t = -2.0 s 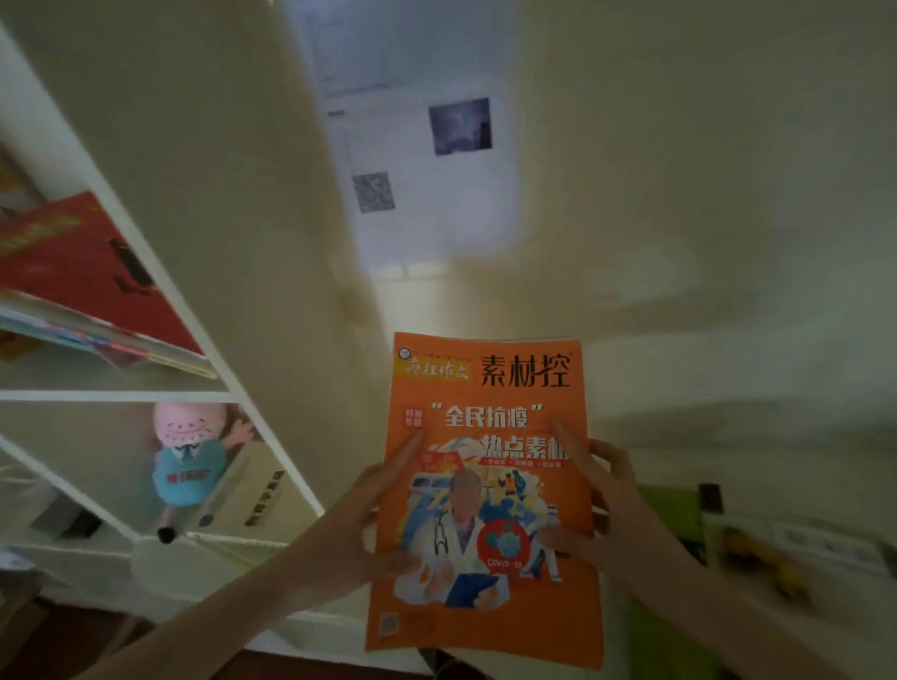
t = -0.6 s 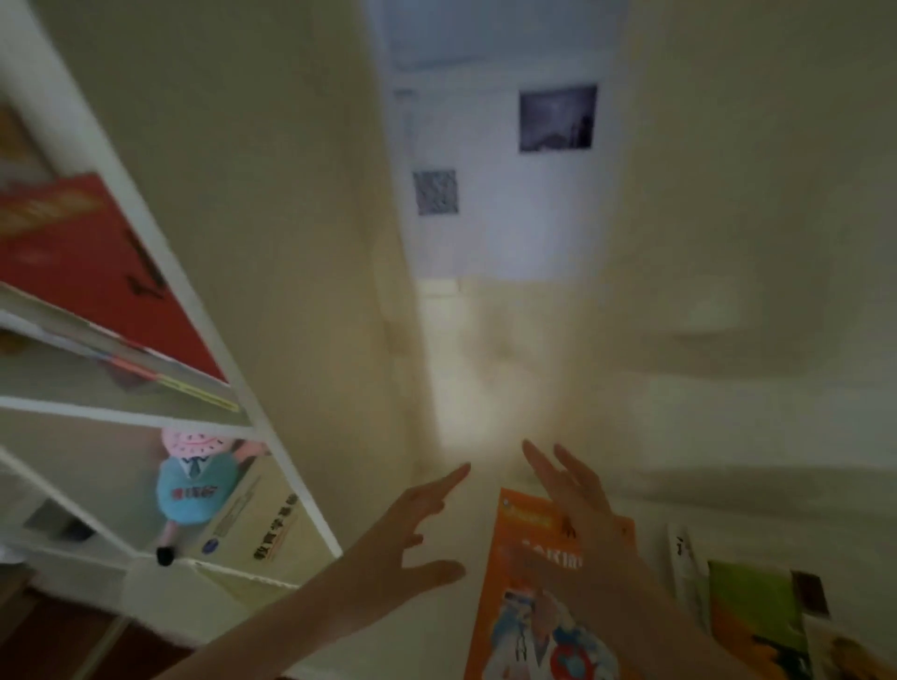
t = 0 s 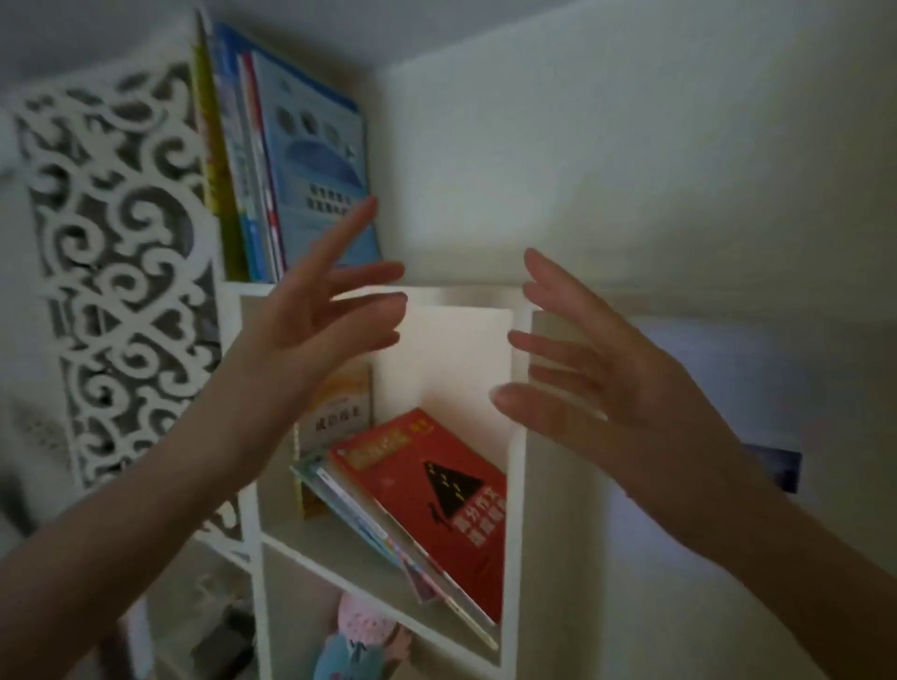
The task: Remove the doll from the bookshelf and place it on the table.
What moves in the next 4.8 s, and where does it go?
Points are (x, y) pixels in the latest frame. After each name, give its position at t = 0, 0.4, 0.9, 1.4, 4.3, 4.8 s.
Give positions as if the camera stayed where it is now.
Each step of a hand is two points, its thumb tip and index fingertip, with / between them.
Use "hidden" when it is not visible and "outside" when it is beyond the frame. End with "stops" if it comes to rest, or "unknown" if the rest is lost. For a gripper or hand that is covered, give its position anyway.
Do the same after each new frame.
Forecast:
stack of books with blue umbrella cover: (297, 161) (297, 161) (279, 167) (288, 168) outside outside
left hand: (406, 306)/(373, 190) (289, 228)/(245, 158) (304, 217)/(242, 114) (295, 209)/(265, 112) outside outside
right hand: (508, 408)/(530, 242) (328, 209)/(363, 119) (267, 222)/(320, 149) (294, 219)/(334, 160) outside outside

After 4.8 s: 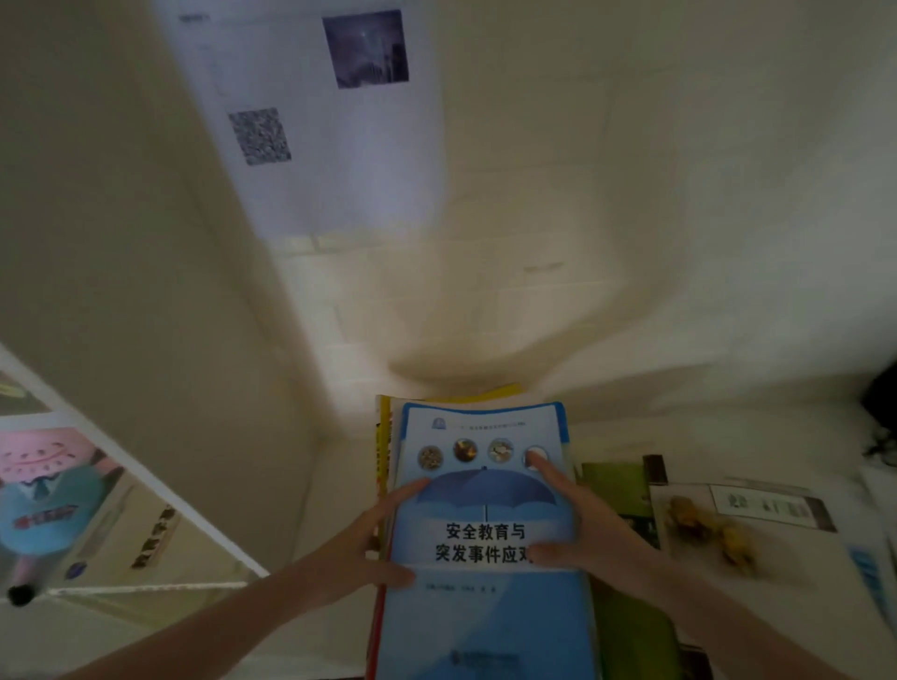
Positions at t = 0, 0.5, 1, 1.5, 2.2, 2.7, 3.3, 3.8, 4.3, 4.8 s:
stack of books with blue umbrella cover: (484, 547) (470, 535) (464, 514) stops
left hand: (427, 581)/(426, 483) (429, 543)/(420, 460) (209, 393)/(174, 251) unknown
right hand: (523, 561)/(523, 455) (496, 545)/(511, 453) (265, 409)/(306, 247) unknown

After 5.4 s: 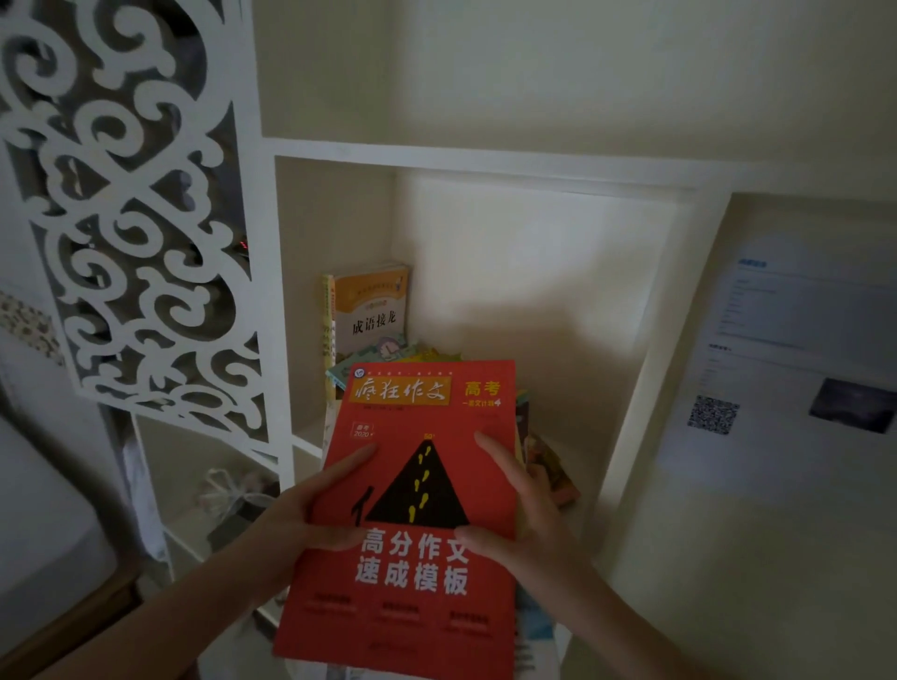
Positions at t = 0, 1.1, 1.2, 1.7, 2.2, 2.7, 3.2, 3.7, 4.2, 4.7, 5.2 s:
stack of books with red cover: (416, 519) hidden hidden outside outside outside outside stops
stack of children's books with pink cover: hidden (416, 406) (416, 406) (416, 406) (416, 406) (416, 406) (416, 406) (416, 406) (475, 444) (413, 510) (399, 524)
left hand: (367, 546)/(382, 449) outside/(560, 627) outside outside outside outside outside/(775, 635) (475, 455)/(419, 395) (487, 434)/(407, 368) (421, 489)/(386, 391) (393, 502)/(383, 429)
right hand: (450, 535)/(473, 436) outside/(871, 676) outside outside outside outside outside/(735, 630) (485, 553)/(513, 442) (484, 492)/(512, 408) (451, 482)/(484, 405) (430, 501)/(458, 403)

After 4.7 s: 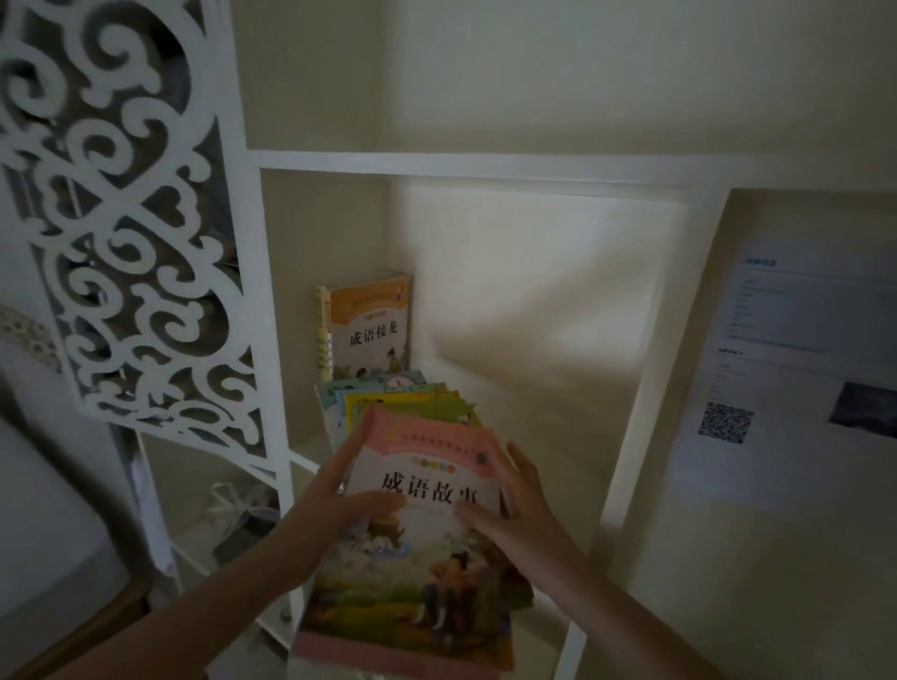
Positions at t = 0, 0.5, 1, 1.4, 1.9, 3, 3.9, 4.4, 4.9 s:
stack of children's books with pink cover: (413, 526) (397, 541) (373, 581) outside outside outside outside hidden hidden
stack of books with yellow-and-white idiom cover: (364, 334) (364, 334) (364, 334) (364, 334) (364, 334) (364, 334) (364, 334) (364, 334) (452, 450)
left hand: (414, 509)/(379, 405) (383, 525)/(375, 446) (337, 575)/(315, 458) outside/(445, 597) outside outside (534, 567)/(521, 482) (441, 448)/(415, 414) (443, 468)/(438, 441)
right hand: (446, 500)/(481, 417) (423, 521)/(453, 416) (412, 592)/(440, 450) outside/(657, 604) outside outside outside/(620, 598) (473, 435)/(497, 389) (505, 427)/(549, 395)

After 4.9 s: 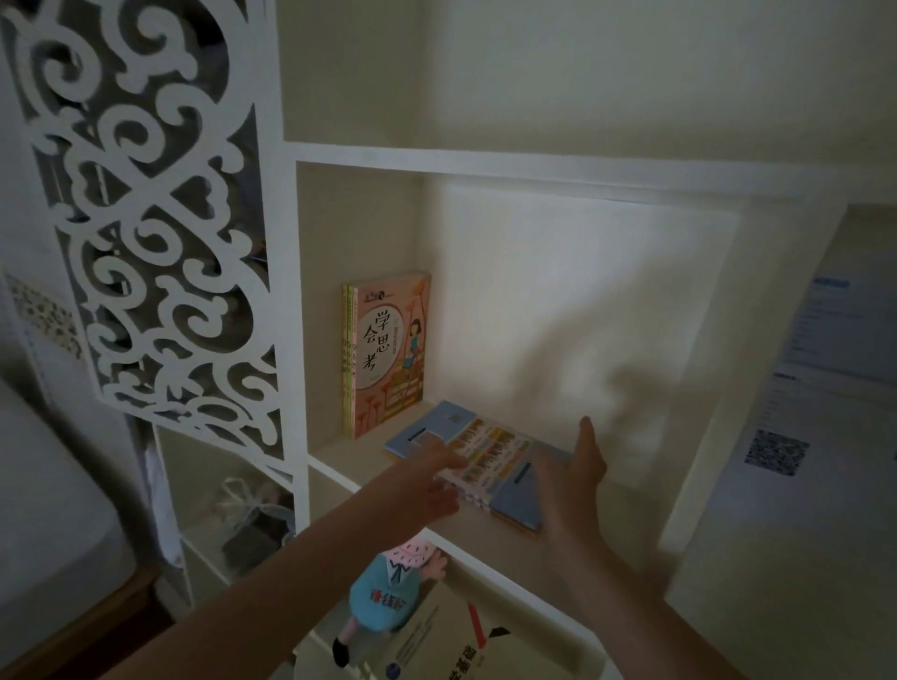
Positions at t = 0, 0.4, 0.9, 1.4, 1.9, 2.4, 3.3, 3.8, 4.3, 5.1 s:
stack of books with yellow-and-white idiom cover: (476, 463) (451, 449) (446, 435) (411, 343) (397, 356) (407, 420) outside outside outside outside
left hand: (470, 485)/(466, 455) (457, 515)/(475, 421) (444, 477)/(479, 432) (389, 361)/(379, 335) (380, 347)/(365, 312) (357, 359)/(292, 272) outside outside outside outside
right hand: (537, 444)/(584, 412) (496, 435)/(541, 406) (525, 442)/(529, 435) (413, 365)/(432, 322) (399, 370)/(423, 322) (423, 419)/(518, 315) outside outside outside outside

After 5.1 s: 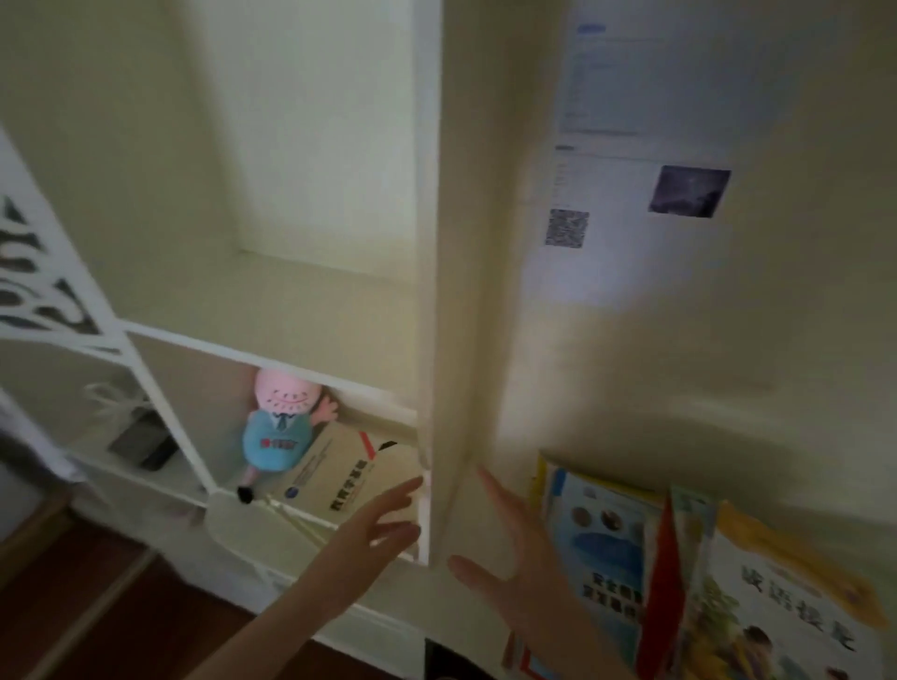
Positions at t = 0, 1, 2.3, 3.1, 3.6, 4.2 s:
stack of beige textbooks: (343, 480) (343, 480) (300, 559) (301, 620) (658, 658) outside
left hand: (425, 528)/(430, 474) (346, 499)/(296, 473) (265, 555)/(273, 495) (260, 645)/(275, 533) outside/(603, 536) outside
right hand: (440, 565)/(476, 466) (330, 508)/(367, 453) (330, 535)/(328, 484) (337, 628)/(343, 550) (700, 679)/(709, 580) outside

